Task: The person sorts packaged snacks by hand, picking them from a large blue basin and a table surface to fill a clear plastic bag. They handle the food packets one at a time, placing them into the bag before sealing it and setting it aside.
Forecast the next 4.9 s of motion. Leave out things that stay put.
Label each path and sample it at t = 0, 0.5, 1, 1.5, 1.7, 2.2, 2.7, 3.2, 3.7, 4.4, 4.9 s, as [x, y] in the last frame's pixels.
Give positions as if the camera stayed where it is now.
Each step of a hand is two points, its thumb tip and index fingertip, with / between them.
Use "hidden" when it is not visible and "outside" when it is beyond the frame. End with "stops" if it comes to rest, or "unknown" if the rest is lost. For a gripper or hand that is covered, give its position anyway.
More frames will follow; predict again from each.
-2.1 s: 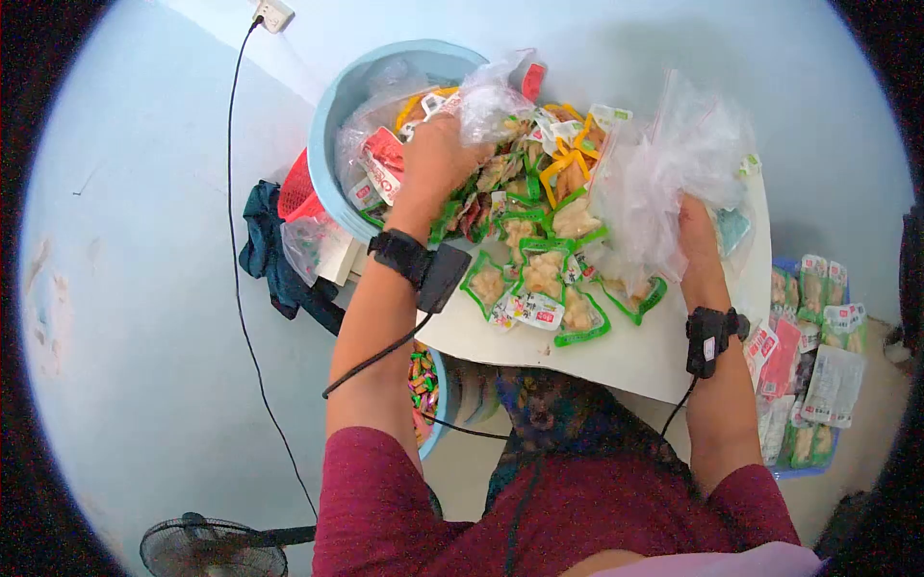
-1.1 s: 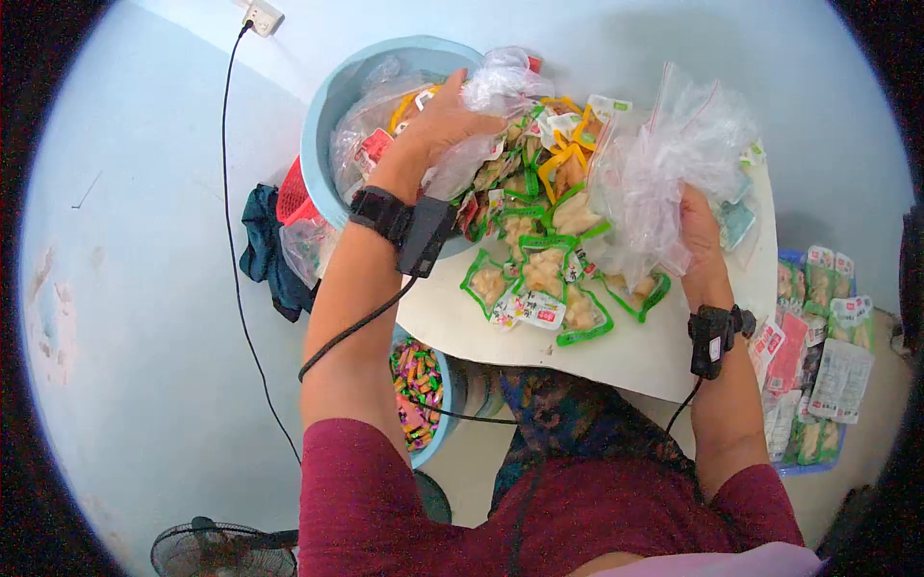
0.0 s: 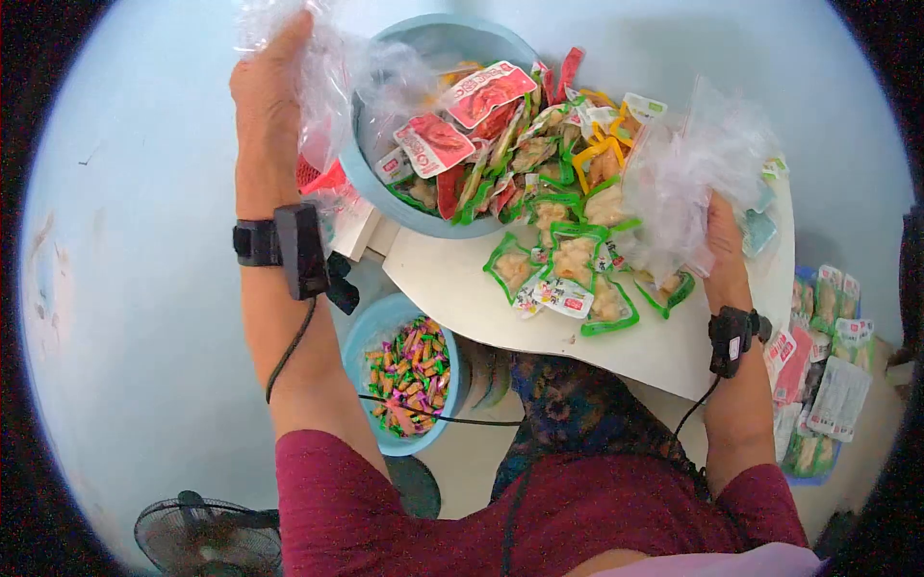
small bunch of crumpled clear plastic bags: [329, 69] [266, 101] [297, 94] hidden hidden hidden hidden hidden hidden hidden hidden
large bunch of clear plastic bags: [696, 176] [702, 180] [718, 184] [714, 189] [699, 186] [682, 187] [552, 148] [277, 170] [293, 103] [332, 133] [322, 137]
clear zip bag: hidden hidden hidden hidden hidden hidden [612, 256] [633, 228] [643, 222] [628, 221] [620, 225]
left hand: [306, 22]/[298, 23] [229, 76]/[182, 92] [315, 111]/[280, 110] [289, 130]/[268, 126] [422, 173]/[367, 118] [657, 275]/[671, 199] [526, 208]/[510, 177] [266, 214]/[244, 205] [261, 115]/[260, 94] [327, 148]/[312, 125] [357, 153]/[345, 154]
right hand: [697, 182]/[676, 173] [705, 189]/[683, 177] [716, 195]/[695, 185] [714, 193]/[689, 180] [690, 201]/[681, 187] [634, 244]/[637, 199] [651, 231]/[640, 229] [669, 200]/[665, 189] [684, 200]/[681, 192] [676, 208]/[668, 192] [668, 214]/[659, 199]

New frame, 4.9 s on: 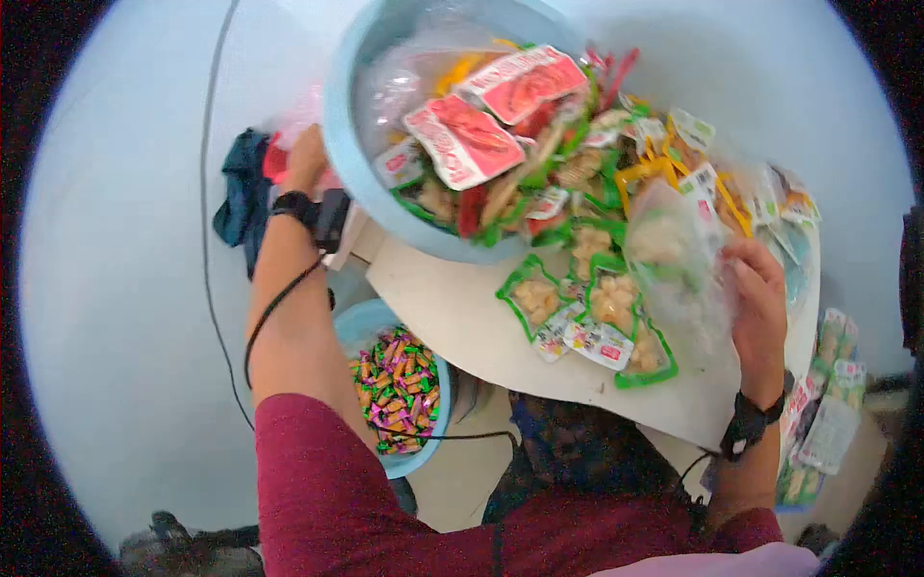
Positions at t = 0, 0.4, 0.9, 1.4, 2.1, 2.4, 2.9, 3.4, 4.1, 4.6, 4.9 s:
large bunch of clear plastic bags: [303, 115] [302, 127] [301, 152] stops
clear zip bag: [679, 271] [703, 256] [615, 425] [549, 524] [591, 552] [593, 547] [582, 543] [627, 547] [582, 546] [566, 540] [568, 501]
left hand: [343, 137]/[329, 138] [274, 164]/[294, 139] [555, 392]/[580, 365] [452, 559]/[491, 531] [526, 567]/[562, 533] [511, 575]/[543, 518] outside/[504, 513] outside/[545, 527] outside/[458, 551] outside/[489, 519] [465, 507]/[480, 475]
right hand: [736, 270]/[725, 248] [758, 269]/[746, 229] [670, 464]/[694, 356] [653, 513]/[648, 481] [732, 494]/[705, 487] [725, 474]/[719, 458] [708, 485]/[696, 466] [718, 467]/[706, 470] [661, 500]/[653, 496] [668, 480]/[652, 473] [677, 475]/[659, 471]

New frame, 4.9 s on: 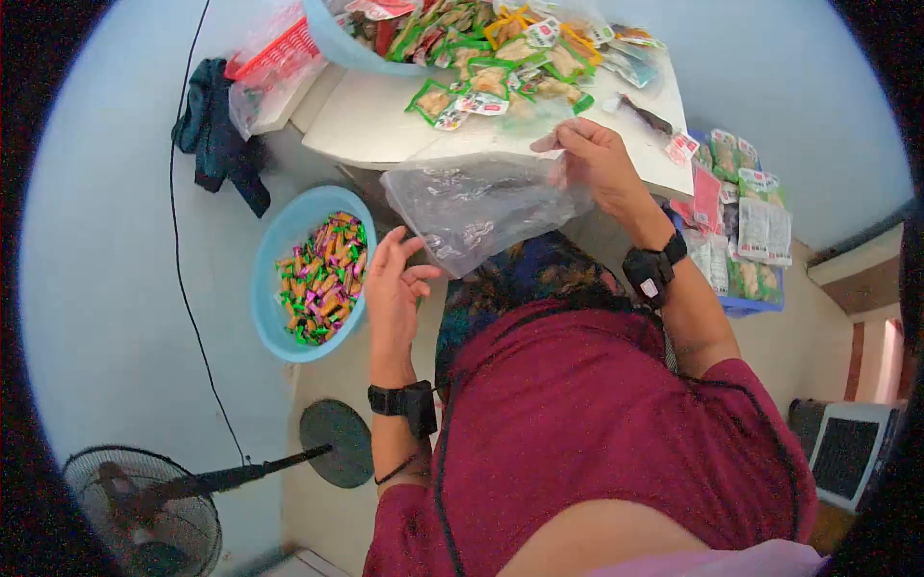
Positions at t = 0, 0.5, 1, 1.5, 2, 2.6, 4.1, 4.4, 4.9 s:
clear zip bag: [484, 199] [469, 214] [445, 231] [419, 232] [426, 219] [454, 213] [376, 122] [389, 112] [382, 126]
green-edged snack packet: [489, 85] [489, 85] [489, 85] [489, 85] [489, 85] [488, 84] [525, 118] [515, 118] [497, 149]
left hand: [390, 242]/[403, 230] [422, 258]/[447, 250] [384, 257]/[419, 238] [355, 258]/[361, 247] [420, 219]/[413, 207] [442, 197]/[438, 197] [337, 104]/[340, 104] [432, 103]/[428, 99] [429, 118]/[422, 112]
right hand: [562, 127]/[549, 139] [510, 147]/[484, 164] [507, 139]/[486, 150] [506, 166]/[504, 169] [462, 207]/[461, 171] [491, 114]/[500, 102] [568, 101]/[562, 75] [551, 103]/[547, 79] [510, 131]/[508, 116]

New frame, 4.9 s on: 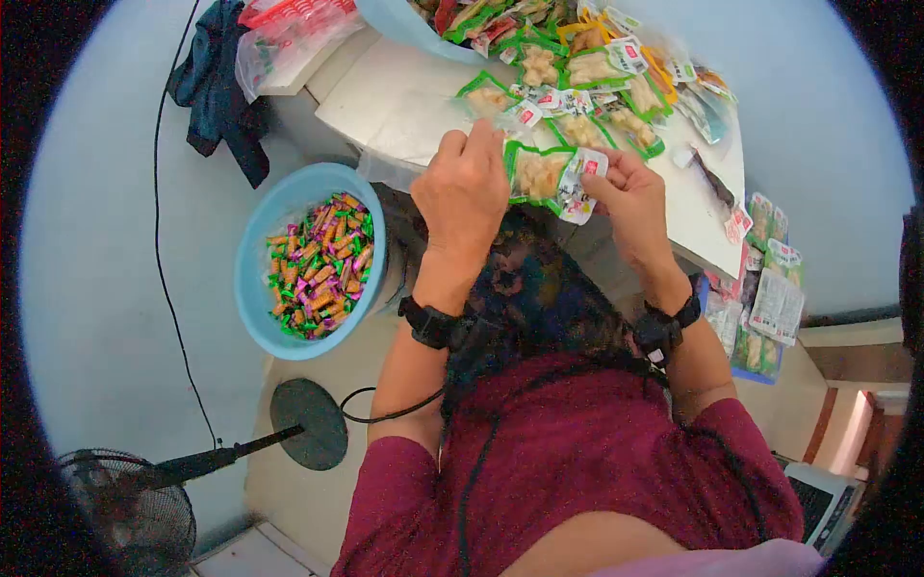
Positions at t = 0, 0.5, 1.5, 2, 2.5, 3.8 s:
clear zip bag: [433, 133] [461, 117] [440, 123] [440, 134] [435, 131] [431, 139]
green-edged snack packet: [552, 177] [451, 148] [417, 136] [418, 138] [417, 136] [411, 134]
green-edged snack packet: [492, 100] [492, 100] [492, 100] [491, 106] [489, 104] [496, 155]
left hand: [497, 138]/[489, 127] [523, 137]/[519, 123] [488, 177]/[475, 144] [477, 191]/[475, 174] [467, 182]/[465, 173] [478, 156]/[476, 147]
right hand: [587, 175]/[584, 152] [507, 143]/[496, 140] [516, 112]/[535, 100] [522, 116]/[537, 101] [518, 118]/[534, 101] [535, 143]/[521, 142]

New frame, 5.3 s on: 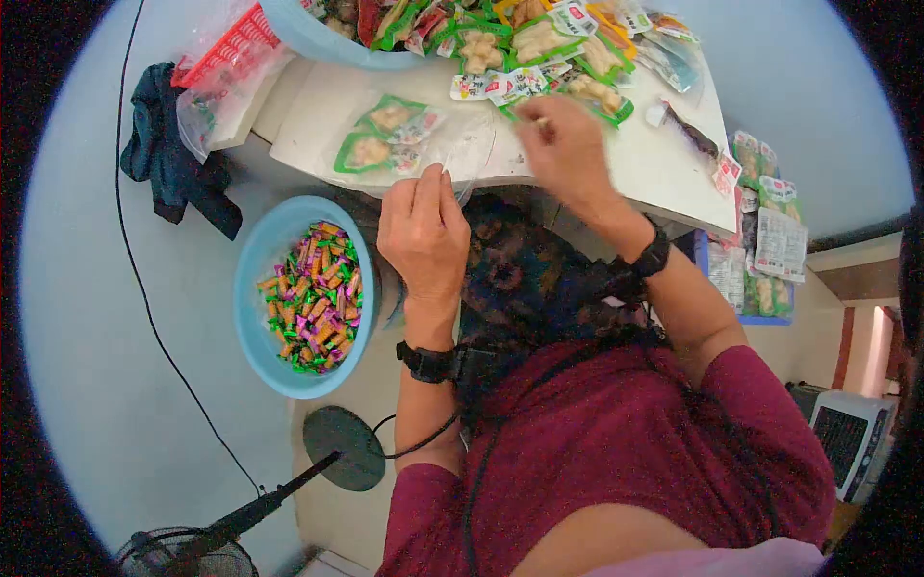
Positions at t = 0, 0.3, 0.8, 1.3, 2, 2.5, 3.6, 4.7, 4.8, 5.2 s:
clear zip bag: [411, 138] [412, 137] [405, 139] [401, 140] [386, 147] [376, 146] [410, 144] [410, 144] [409, 141] [399, 142]
green-edged snack packet: [374, 154] [375, 155] [372, 156] [369, 155] [357, 160] [341, 164] [362, 157] [359, 160] stops
green-edged snack packet: [400, 118] [399, 118] [395, 119] [391, 121] [377, 126] [365, 126] [398, 112] stops
green-edged snack packet: [523, 98] [537, 109] [525, 136] [528, 141] [465, 160] [360, 157] hidden hidden hidden hidden
green-edged snack packet: [595, 95] [595, 95] [595, 95] [595, 95] [595, 95] [595, 95] [592, 93] [550, 133] stops
left hand: [442, 180]/[438, 168] [446, 182]/[440, 167] [444, 184]/[433, 166] [442, 191]/[434, 178] [440, 177]/[432, 167] [418, 174]/[411, 167] stops
right hand: [514, 130]/[524, 113] [552, 119]/[574, 97] [534, 128]/[552, 92] [550, 119]/[564, 97] [505, 158]/[495, 148] [399, 173]/[387, 164] [595, 144]/[603, 128] [579, 111]/[596, 106] [563, 112]/[575, 89] [546, 122]/[555, 90]

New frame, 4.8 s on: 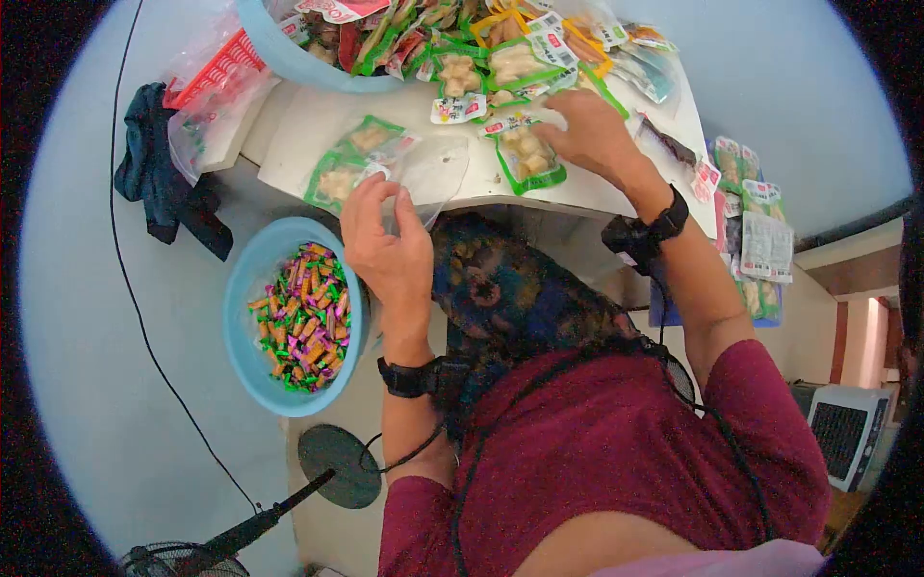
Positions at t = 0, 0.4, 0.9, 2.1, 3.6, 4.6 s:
clear zip bag: [387, 166] [378, 167] [385, 172] [371, 172] [350, 170] [363, 161]
green-edged snack packet: [339, 183] [334, 185] [337, 188] [328, 190] [315, 193] [317, 194]
green-edged snack packet: [527, 150] [529, 153] [546, 174] [556, 147] [382, 149] [380, 140]
right hand: [538, 130]/[551, 107] [522, 141]/[531, 108] [545, 147]/[547, 107] [578, 134]/[572, 138] [409, 166]/[396, 148] [409, 136]/[404, 150]

